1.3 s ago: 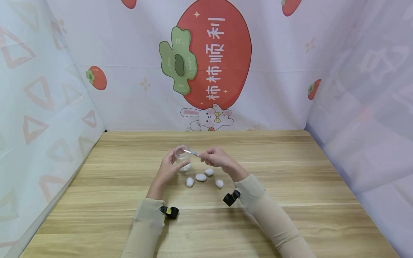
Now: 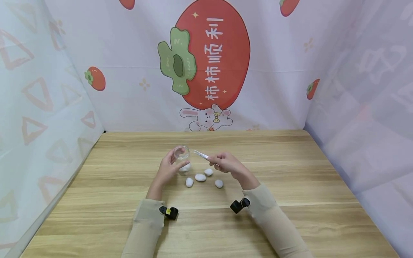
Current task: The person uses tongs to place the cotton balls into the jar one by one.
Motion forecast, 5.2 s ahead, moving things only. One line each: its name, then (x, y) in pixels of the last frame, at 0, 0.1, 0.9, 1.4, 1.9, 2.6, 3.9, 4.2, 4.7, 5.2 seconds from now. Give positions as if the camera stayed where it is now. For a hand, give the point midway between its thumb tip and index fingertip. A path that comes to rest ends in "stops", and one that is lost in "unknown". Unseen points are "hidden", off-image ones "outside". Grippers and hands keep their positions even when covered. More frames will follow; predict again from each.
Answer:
metal tongs: (204, 156) (206, 156) (216, 164) (222, 169) (225, 175) (228, 179) (227, 185) (227, 186) (225, 179) (224, 175)
white cotton ball: (219, 183) (219, 183) (219, 183) (219, 183) (219, 183) (219, 183) (216, 186) (215, 185) (214, 178) (211, 173)
right hand: (210, 164) (211, 164) (220, 170) (227, 175) (232, 180) (236, 184) (237, 190) (236, 189) (236, 185) (235, 182)

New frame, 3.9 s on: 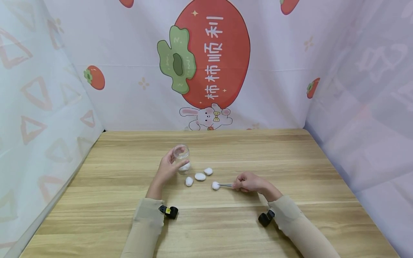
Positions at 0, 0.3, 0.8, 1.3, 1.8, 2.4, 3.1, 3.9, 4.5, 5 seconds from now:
metal tongs: (227, 185) (226, 185) (225, 179) (224, 175) (222, 172) (218, 166) (213, 160) (208, 155) (203, 152) (198, 152)
white cotton ball: (216, 186) (215, 185) (214, 177) (211, 173) (209, 169) (206, 163) (201, 156) (195, 151) (190, 148) (186, 148)
right hand: (237, 189) (236, 189) (236, 185) (235, 182) (231, 178) (227, 173) (222, 167) (217, 162) (211, 159) (206, 159)

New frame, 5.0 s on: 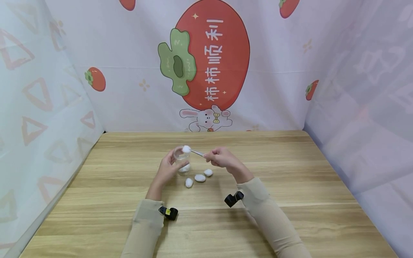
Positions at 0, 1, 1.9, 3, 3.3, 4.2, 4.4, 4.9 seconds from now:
metal tongs: (198, 153) (194, 154) (196, 154) (210, 158) (212, 160) (217, 167) (218, 169) (220, 173)
right hand: (206, 160) (200, 160) (203, 161) (215, 165) (217, 166) (223, 173) (225, 174) (226, 178)

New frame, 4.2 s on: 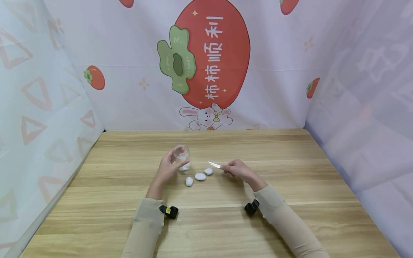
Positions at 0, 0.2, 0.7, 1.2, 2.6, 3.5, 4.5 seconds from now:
white cotton ball: (208, 171) (208, 171) (208, 171) (208, 172) (205, 169) (206, 165) (205, 159)

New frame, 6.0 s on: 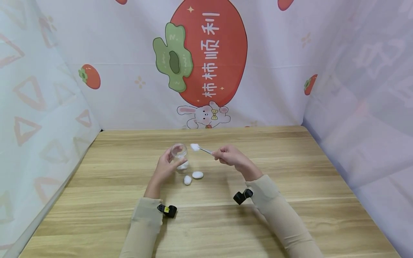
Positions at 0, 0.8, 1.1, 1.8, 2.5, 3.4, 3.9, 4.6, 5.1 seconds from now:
metal tongs: (207, 151) (200, 149) (197, 149) (193, 150) (192, 151) (199, 152) (202, 156) (207, 167) (207, 174)
white cotton ball: (195, 147) (188, 145) (184, 144) (181, 146) hidden hidden hidden hidden hidden
right hand: (214, 158) (207, 156) (204, 155) (200, 156) (198, 157) (205, 159) (209, 163) (212, 174) (214, 179)

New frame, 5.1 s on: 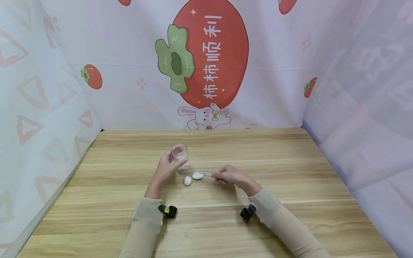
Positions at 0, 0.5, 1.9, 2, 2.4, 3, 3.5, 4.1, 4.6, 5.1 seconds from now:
metal tongs: (208, 174) (208, 178) (207, 176) (207, 176) (206, 178) (207, 179) (207, 175) (206, 170) (206, 168) (205, 163)
white cotton ball: (197, 176) (197, 176) (197, 174) (196, 174) (196, 174) (196, 174) (196, 171) (195, 167) (194, 164) (193, 157)
right hand: (214, 180) (215, 184) (213, 183) (213, 182) (213, 184) (213, 183) (214, 180) (214, 177) (213, 175) (213, 170)

